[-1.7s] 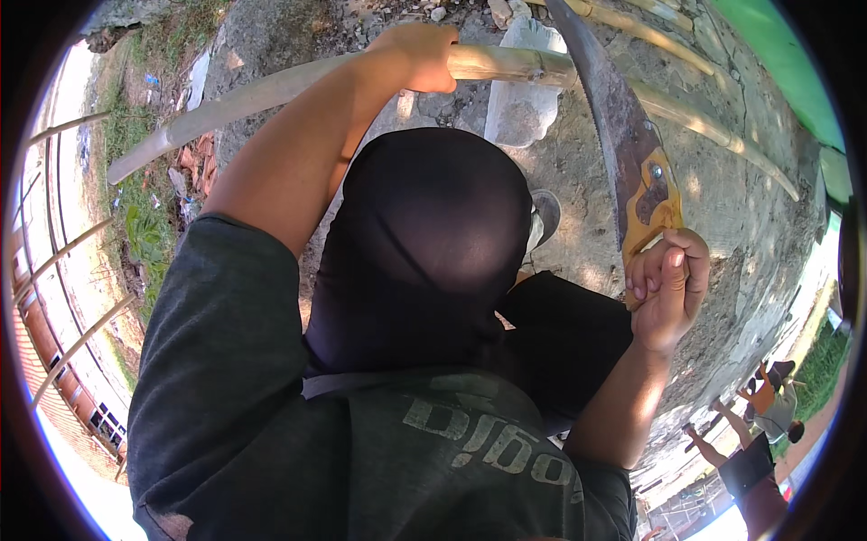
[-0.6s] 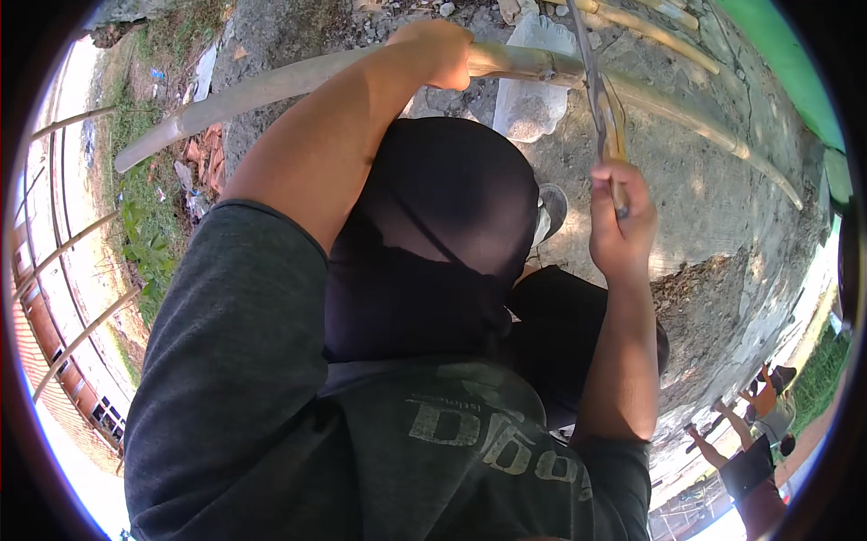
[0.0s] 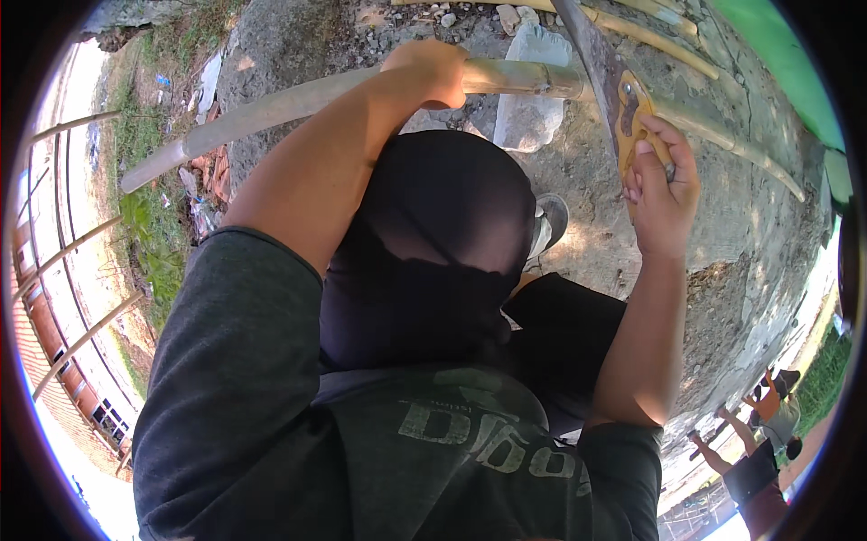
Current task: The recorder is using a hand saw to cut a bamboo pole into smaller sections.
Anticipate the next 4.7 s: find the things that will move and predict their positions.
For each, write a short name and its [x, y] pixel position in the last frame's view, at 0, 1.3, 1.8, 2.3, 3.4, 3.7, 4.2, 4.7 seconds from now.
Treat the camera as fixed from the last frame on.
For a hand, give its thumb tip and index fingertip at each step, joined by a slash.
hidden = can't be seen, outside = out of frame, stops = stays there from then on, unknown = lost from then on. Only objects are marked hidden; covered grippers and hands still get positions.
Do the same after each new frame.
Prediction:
hand saw with yellow handle: [607, 74] [639, 125] [647, 123] [656, 123] [644, 122] [638, 122] [616, 123] [619, 131]
long bamboo pole: [528, 77] [522, 74] [519, 81] [517, 94] [522, 61] [520, 60] stops
left hand: [444, 88]/[450, 66] [462, 93]/[445, 65] [461, 93]/[445, 65] [450, 113]/[460, 67] [455, 71]/[476, 31] [444, 67]/[455, 38] stops
right hand: [644, 148]/[643, 126] [679, 250]/[675, 207] [684, 254]/[677, 210] [689, 256]/[683, 213] [678, 259]/[669, 217] [676, 261]/[666, 221] [665, 251]/[653, 220] [675, 263]/[660, 232]

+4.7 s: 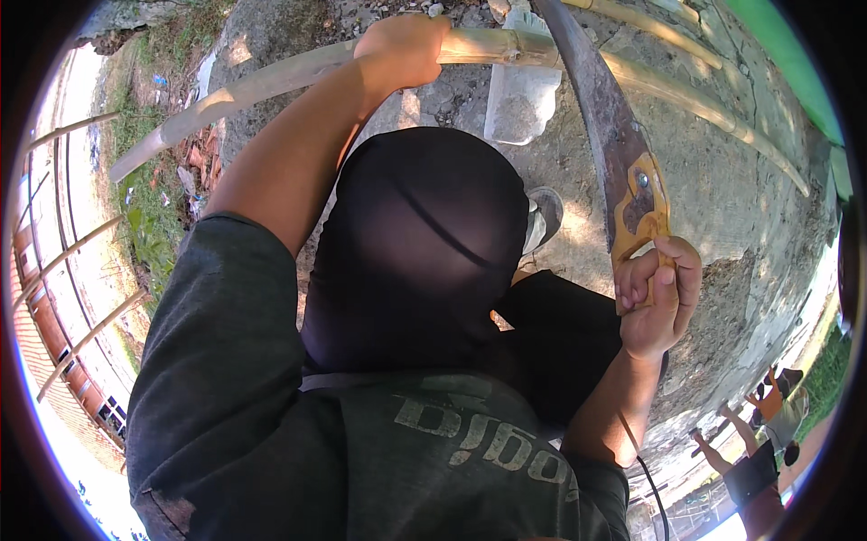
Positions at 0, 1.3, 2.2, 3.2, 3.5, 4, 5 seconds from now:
hand saw with yellow handle: [611, 122] [578, 62] [580, 93] [574, 68] [577, 125] [577, 112] [575, 70]
long bamboo pole: [504, 46] [509, 51] [500, 55] [513, 64] [490, 60] [490, 63] [511, 69]
left hand: [425, 55]/[435, 33] [434, 62]/[442, 45] [431, 63]/[443, 46] [424, 75]/[437, 55] [414, 73]/[424, 54] [419, 80]/[426, 59] [430, 79]/[439, 56]
right hand: [672, 269]/[656, 234] [630, 156]/[609, 139] [624, 189]/[610, 171] [623, 182]/[603, 165] [630, 242]/[611, 222] [621, 208]/[604, 192] [619, 159]/[601, 145]

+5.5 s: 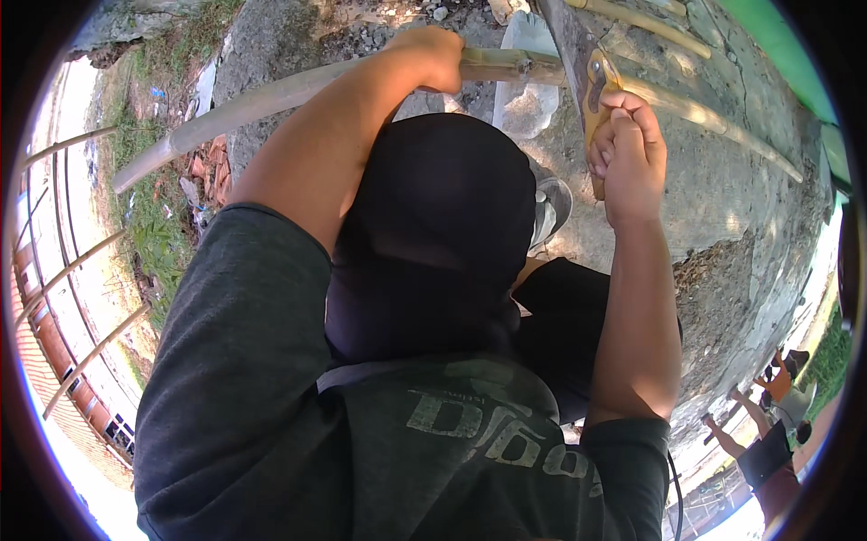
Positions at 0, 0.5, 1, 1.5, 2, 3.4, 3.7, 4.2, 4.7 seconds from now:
hand saw with yellow handle: [576, 47] [579, 68] [583, 103] [574, 55] [561, 34] [727, 324] [713, 318] [704, 318] [800, 267]
long bamboo pole: [512, 65] [505, 66] [494, 66] [504, 69] [496, 61] [539, 58] [527, 59] [535, 61] [507, 59]
left hand: [447, 78]/[453, 55] [435, 80]/[443, 59] [429, 85]/[438, 63] [428, 81]/[439, 60] [425, 72]/[432, 52] [419, 63]/[421, 38] [420, 68]/[422, 41] [432, 65]/[438, 44] [427, 69]/[435, 50]
right hand: [618, 126]/[603, 117] [618, 153]/[604, 144] [629, 195]/[615, 184] [609, 129]/[602, 106] [605, 87]/[597, 62] [717, 359]/[736, 350] [719, 342]/[730, 340] [722, 353]/[710, 361] [780, 349]/[771, 341]

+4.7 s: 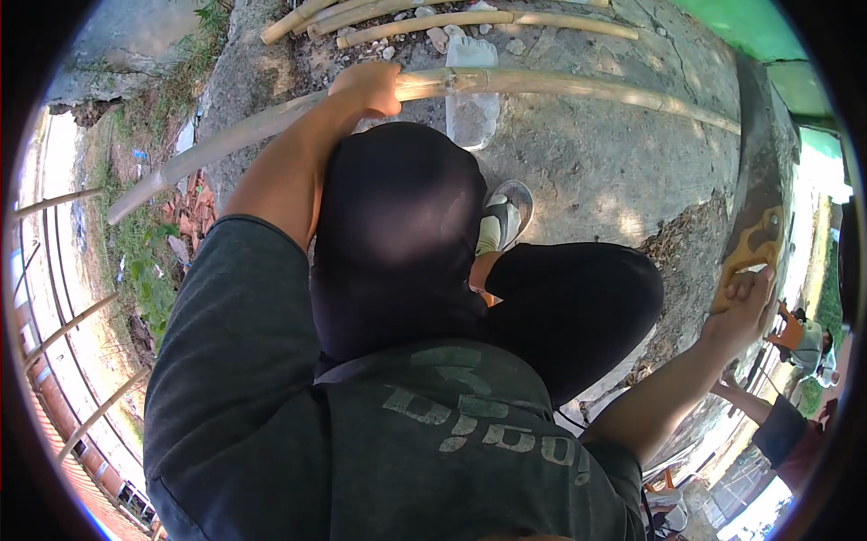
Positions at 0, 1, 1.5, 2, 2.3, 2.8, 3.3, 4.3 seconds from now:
hand saw with yellow handle: [759, 183] [631, 100] [564, 113] [550, 124] [547, 126] [535, 112] [527, 102] [534, 114]
left hand: [387, 100]/[393, 83] [387, 100]/[391, 82] [386, 99]/[390, 83] [391, 102]/[396, 84] [393, 106]/[386, 89] [411, 94]/[400, 80] stops
right hand: [766, 266]/[755, 264] [642, 179]/[635, 190] [623, 185]/[614, 201] [609, 189]/[603, 207] [608, 191]/[601, 205] [590, 174]/[583, 194] [593, 167]/[586, 193] [623, 181]/[608, 222]

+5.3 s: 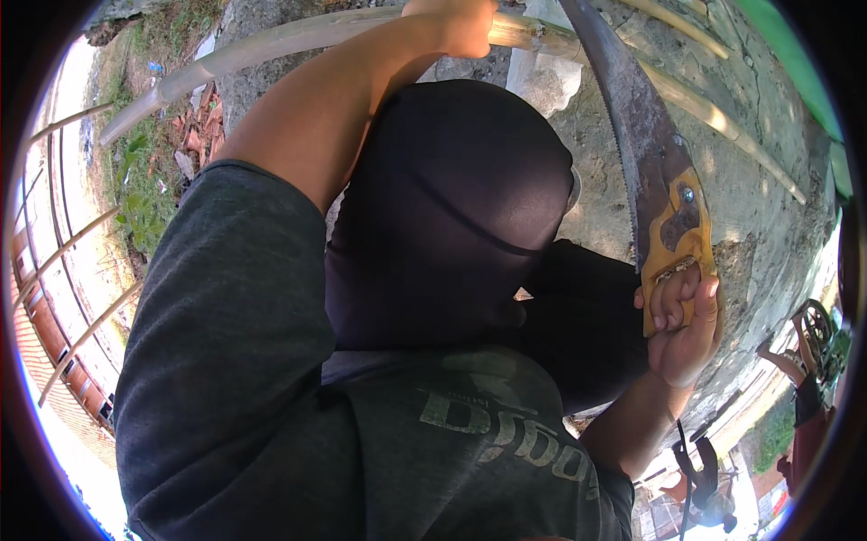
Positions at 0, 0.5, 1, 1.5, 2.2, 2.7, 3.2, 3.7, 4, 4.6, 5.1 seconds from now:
hand saw with yellow handle: [646, 135] [626, 92] [611, 59] [607, 44] [632, 97] [681, 144] [680, 123] [664, 106] [687, 119] [614, 111] [615, 106]
long bamboo pole: [526, 34] [527, 33] [530, 37] [524, 36] [526, 32] [533, 26] [521, 41] [509, 50] [520, 43] [511, 42] [506, 37]
left hand: [480, 41]/[470, 31] [480, 46]/[472, 30] [474, 48]/[470, 33] [473, 46]/[476, 28] [482, 45]/[473, 30] [452, 27]/outside [431, 55]/[426, 29] [433, 56]/[428, 34] [450, 50]/[446, 28] [443, 48]/[443, 29] [448, 54]/[441, 34]
right hand: [721, 274]/[687, 291] [671, 187]/[655, 221] [626, 139]/[619, 157] [629, 114]/[626, 138] [675, 195]/[649, 220] [675, 252]/[656, 255] [656, 234]/[638, 236] [644, 219]/[627, 219] [696, 246]/[662, 250] [668, 233]/[634, 251] [672, 222]/[636, 238]

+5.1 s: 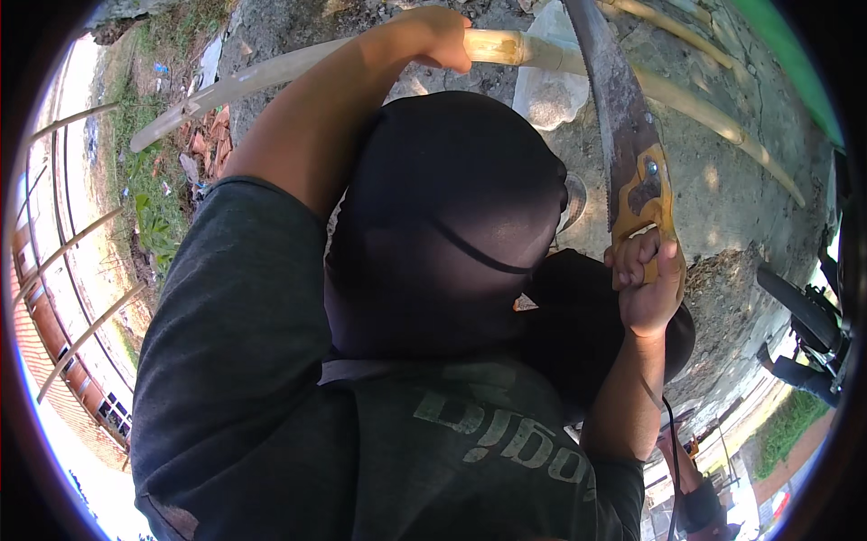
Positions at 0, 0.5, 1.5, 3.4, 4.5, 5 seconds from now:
left hand: [460, 64]/[453, 44] [463, 69]/[463, 55] [467, 68]/[470, 53] [465, 65]/[467, 50] [464, 61]/[461, 40] [462, 63]/[458, 43]
right hand: [680, 237]/[644, 252] [687, 238]/[655, 250] [686, 224]/[657, 239] [685, 220]/[656, 236] [678, 236]/[644, 249] [693, 241]/[651, 258]

